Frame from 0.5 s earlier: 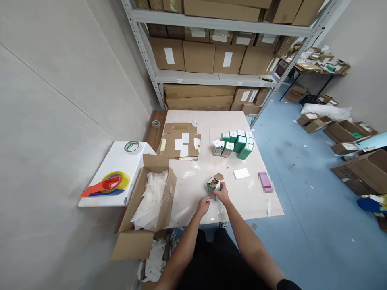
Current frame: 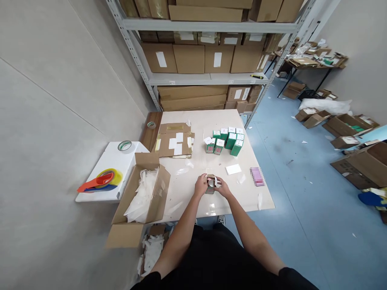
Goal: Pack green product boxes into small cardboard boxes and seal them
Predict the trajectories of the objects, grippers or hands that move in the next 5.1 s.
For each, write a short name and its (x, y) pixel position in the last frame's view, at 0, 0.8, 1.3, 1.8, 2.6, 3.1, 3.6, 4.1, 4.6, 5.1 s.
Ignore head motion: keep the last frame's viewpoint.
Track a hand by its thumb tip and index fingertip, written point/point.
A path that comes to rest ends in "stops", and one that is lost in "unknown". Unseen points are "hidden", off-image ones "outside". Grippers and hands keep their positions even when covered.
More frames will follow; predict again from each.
pink bottle: hidden (210, 185) (214, 177) (214, 161) (200, 150) (202, 142) (205, 144) (209, 145) (207, 145) (205, 143)
left hand: (207, 181)/(207, 174) (211, 193)/(210, 179) (212, 192)/(209, 180) (210, 192)/(203, 172) (201, 140)/(183, 117) (206, 131)/(190, 106) (206, 134)/(189, 108) (210, 137)/(191, 110) (210, 135)/(189, 109) (210, 141)/(187, 113)
right hand: (214, 188)/(215, 178) (210, 190)/(211, 183) (213, 171)/(215, 167) (215, 153)/(218, 134) (206, 163)/(206, 133) (202, 164)/(203, 130) (205, 167)/(206, 130) (212, 164)/(210, 131) (208, 159)/(213, 127) (202, 161)/(214, 127)

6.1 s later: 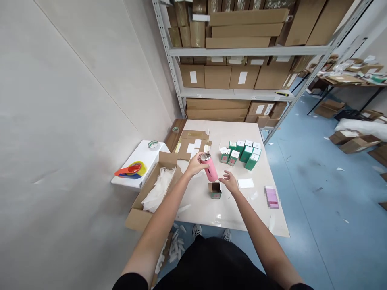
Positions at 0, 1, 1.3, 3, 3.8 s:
pink bottle: (209, 168) (216, 185) (217, 190) hidden hidden
left hand: (210, 166)/(207, 154) (218, 191)/(216, 181) (221, 197)/(217, 186) (219, 193)/(215, 183) (215, 194)/(215, 187)
right hand: (219, 178)/(223, 170) (225, 187)/(224, 191) (225, 188)/(224, 192) (219, 182)/(217, 182) (219, 194)/(218, 189)

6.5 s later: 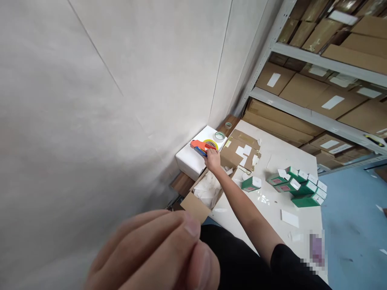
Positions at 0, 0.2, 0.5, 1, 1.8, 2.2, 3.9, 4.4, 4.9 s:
orange and blue tape dispenser with yellow tape: (204, 147) (217, 146) (253, 161) (285, 216) (292, 252) stops
right hand: (204, 157)/(204, 154) (217, 157)/(217, 154) (253, 173)/(254, 168) (292, 227)/(292, 224) (303, 242)/(299, 239) (295, 209)/(292, 201) (243, 169)/(243, 165) (252, 168)/(254, 167) unknown

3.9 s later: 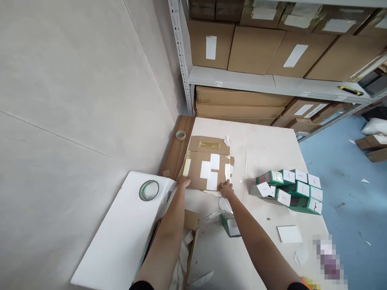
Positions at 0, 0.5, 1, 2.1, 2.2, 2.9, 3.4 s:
brown cardboard box with white labels: (208, 165) (214, 167) (213, 169) (257, 173) (269, 184) outside outside
left hand: (189, 182)/(185, 178) (194, 179)/(196, 179) (195, 178)/(196, 175) (214, 210)/(215, 199) (223, 227)/(222, 213) outside outside
right hand: (222, 191)/(221, 183) (232, 188)/(234, 182) unknown

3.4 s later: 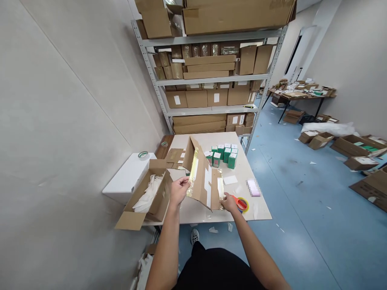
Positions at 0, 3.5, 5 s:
brown cardboard box with white labels: (204, 179) (205, 191) (204, 191)
left hand: (191, 182)/(191, 178) (189, 198)/(186, 196) (189, 181)/(187, 176)
right hand: (221, 202)/(222, 196) (220, 183)/(223, 180) unknown

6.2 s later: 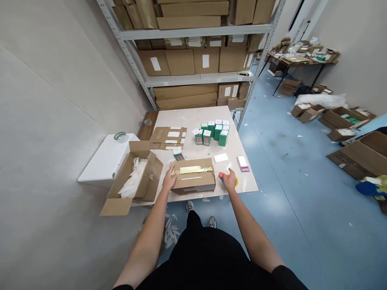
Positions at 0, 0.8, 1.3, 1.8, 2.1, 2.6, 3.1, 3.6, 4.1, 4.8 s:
orange and blue tape dispenser with yellow tape: (230, 179) (234, 182) (239, 180) (243, 177) (243, 169) (231, 163) (215, 170) (209, 173) stops
brown cardboard box with white labels: (193, 176) (191, 178) (190, 179) (184, 179) (193, 178) (205, 176) (201, 176) (198, 179) (197, 180) (195, 179)
left hand: (178, 172)/(174, 165) (177, 173)/(174, 167) (175, 174)/(172, 167) (167, 175)/(165, 169) (176, 173)/(176, 167) (187, 170)/(187, 164) (184, 171)/(183, 164) (183, 174)/(183, 168) (194, 168)/(197, 156) (188, 174)/(189, 170)
right hand: (224, 173)/(227, 169) (229, 181)/(230, 181) (235, 182)/(237, 182) (238, 178)/(240, 178) (241, 175)/(241, 172) (230, 171)/(229, 168) (214, 177)/(213, 172) (208, 181)/(207, 175) stops

